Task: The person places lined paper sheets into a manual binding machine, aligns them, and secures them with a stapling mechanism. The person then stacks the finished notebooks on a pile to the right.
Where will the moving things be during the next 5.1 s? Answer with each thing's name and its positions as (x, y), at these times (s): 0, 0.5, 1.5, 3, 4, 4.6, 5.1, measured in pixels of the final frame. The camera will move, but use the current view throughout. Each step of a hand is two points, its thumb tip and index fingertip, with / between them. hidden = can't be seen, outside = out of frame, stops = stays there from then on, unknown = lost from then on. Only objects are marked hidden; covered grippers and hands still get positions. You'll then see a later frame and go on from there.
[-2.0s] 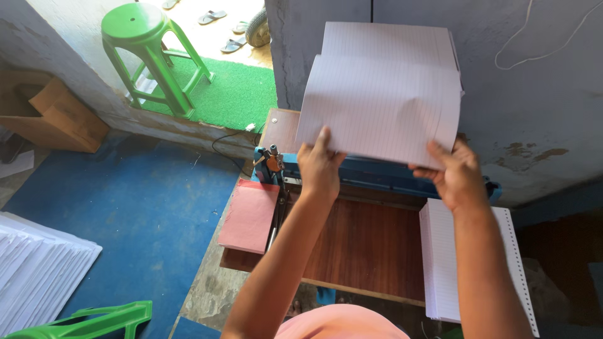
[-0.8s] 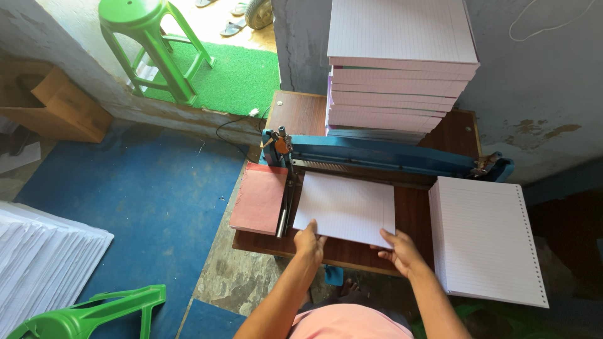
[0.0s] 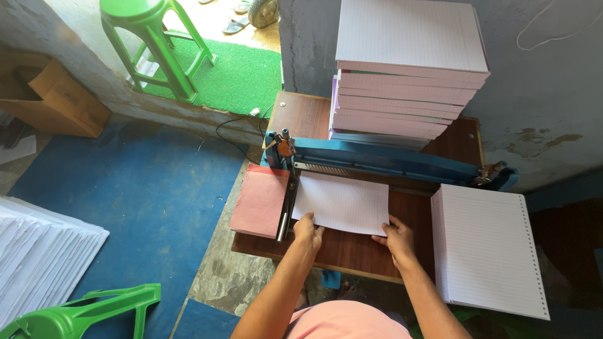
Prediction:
bunch of lined sheets: (341, 203) (342, 202) (343, 203) (343, 205) (342, 205) (342, 217) (342, 216)
left hand: (312, 206)/(313, 206) (320, 216)/(319, 223) (317, 217)/(317, 224) (317, 217)/(317, 225) (315, 218)/(319, 221) (313, 239)/(317, 244) (340, 249)/(349, 227)
right hand: (383, 221)/(385, 213) (383, 220)/(384, 211) (372, 223)/(382, 206) (368, 240)/(385, 207) (365, 235)/(380, 206) (380, 234)/(378, 234) (382, 234)/(382, 232)

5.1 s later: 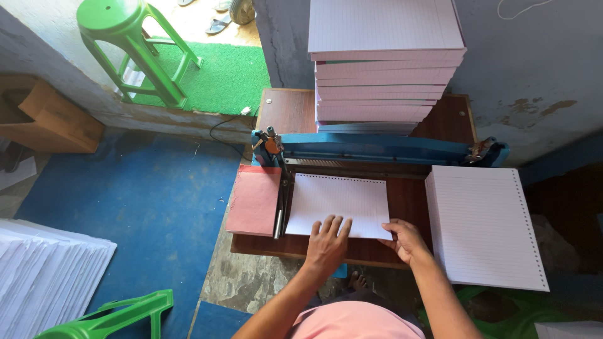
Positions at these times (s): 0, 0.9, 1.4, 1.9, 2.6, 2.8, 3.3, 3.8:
bunch of lined sheets: (339, 206) (364, 172) (384, 190) (468, 221) (489, 230) (486, 228) (486, 226) (491, 225)
left hand: (340, 239)/(347, 217) (339, 176)/(344, 166) (355, 186)/(355, 182) (426, 212)/(426, 207) (442, 221)/(433, 209) (440, 220)/(428, 205) (467, 218)/(444, 205) (433, 207)/(412, 198)
right hand: (381, 220)/(381, 218) (379, 186)/(370, 180) (420, 198)/(418, 193) (504, 233)/(506, 228) (518, 240)/(525, 233) (515, 236)/(523, 232) (521, 219)/(507, 227) (536, 195)/(534, 200)

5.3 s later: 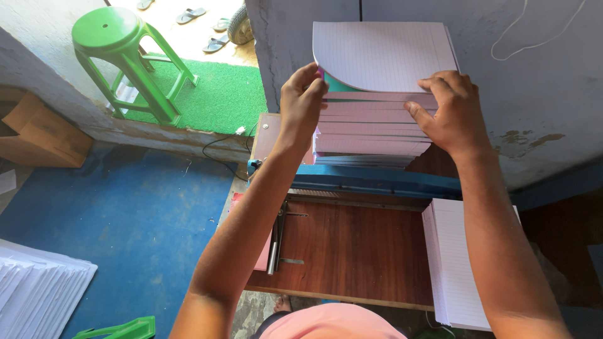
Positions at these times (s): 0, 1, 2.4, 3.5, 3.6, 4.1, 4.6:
lined sheets with teal back cover: (386, 57) (387, 52) (383, 53) (386, 53) (385, 53) (382, 82) (391, 150)
left hand: (321, 83)/(319, 63) (356, 69)/(344, 63) (355, 78)/(310, 63) (343, 67)/(345, 68) (343, 69)/(345, 70) (334, 111)/(339, 114) (333, 191)/(344, 192)
right hand: (407, 108)/(421, 85) (409, 94)/(422, 83) (409, 95)/(424, 83) (408, 97)/(423, 82) (427, 85)/(443, 78) (444, 124)/(433, 129) (437, 206)/(430, 203)

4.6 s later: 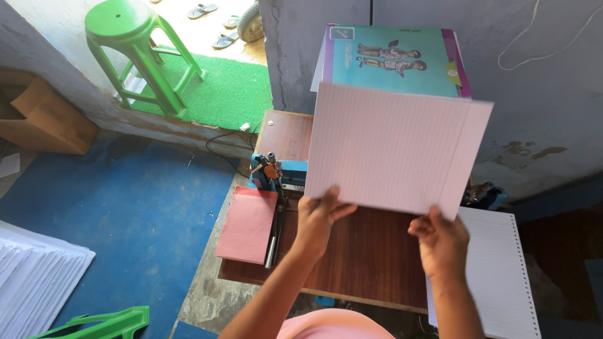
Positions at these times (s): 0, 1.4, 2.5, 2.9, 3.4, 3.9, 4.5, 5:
lined sheets with teal back cover: (394, 151) (347, 226) (331, 224) stops
left hand: (334, 188)/(344, 190) (318, 237)/(322, 240) (302, 242)/(306, 240) (302, 238)/(304, 240) (311, 243)/(309, 243) stops
right hand: (436, 208)/(429, 205) (388, 248)/(384, 251) (371, 245)/(370, 247) (357, 256)/(367, 239) (362, 258)/(376, 232) stops

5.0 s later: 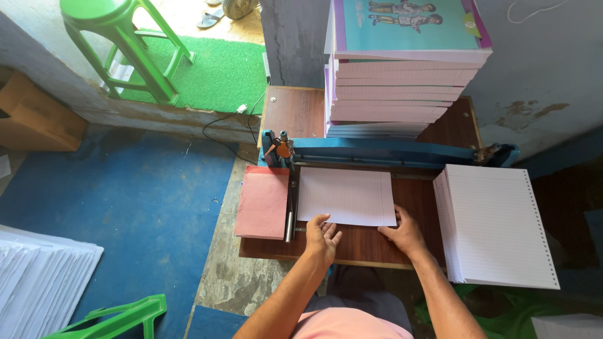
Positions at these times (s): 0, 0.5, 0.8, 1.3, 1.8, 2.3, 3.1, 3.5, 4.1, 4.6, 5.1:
lined sheets with teal back cover: (346, 197) (346, 197) (345, 197) (350, 210) (355, 208) (403, 173) (469, 210) (491, 229) (497, 230) (492, 229) (502, 226)
left hand: (327, 213)/(324, 218) (325, 215)/(324, 215) (322, 219)/(324, 218) (348, 252)/(354, 232) (350, 230)/(357, 216) (359, 187)/(366, 175) (418, 196)/(422, 195) (443, 213)/(438, 209) (450, 215)/(440, 198) (473, 215)/(454, 206) (437, 207)/(430, 204)
right hand: (376, 226)/(389, 201) (387, 212)/(395, 201) (385, 211)/(385, 209) (389, 238)/(389, 236) (407, 226)/(402, 225) (385, 199)/(378, 192) (494, 233)/(491, 222) (512, 250)/(514, 243) (516, 251)/(528, 239) (532, 227)/(520, 238) (526, 209)/(549, 206)

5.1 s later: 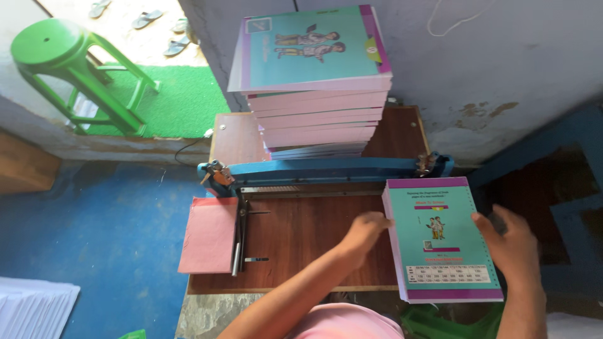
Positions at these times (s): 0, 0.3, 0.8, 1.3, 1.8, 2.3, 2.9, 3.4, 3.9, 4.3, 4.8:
lined sheets with teal front cover: (314, 47) (314, 47) (312, 47) (314, 46) (314, 46) (313, 41) (317, 51) (323, 90) (318, 147) (308, 206) (313, 217)
left hand: (390, 220)/(387, 217) (316, 165)/(320, 163) (243, 90)/(226, 70) (258, 74)/(244, 60) (256, 71)/(238, 58) (271, 75)/(259, 59) (292, 69)/(299, 63) (291, 107)/(295, 99) (239, 144)/(223, 133) (265, 205)/(260, 200) (268, 217)/(263, 202)
right hand: (472, 215)/(497, 209) (412, 156)/(423, 132) (352, 94)/(350, 70) (362, 82)/(362, 63) (366, 78)/(365, 66) (366, 61)/(369, 58) (366, 70)/(369, 68) (391, 101)/(392, 87) (404, 146)/(406, 138) (360, 212)/(361, 204) (362, 218)/(368, 197)

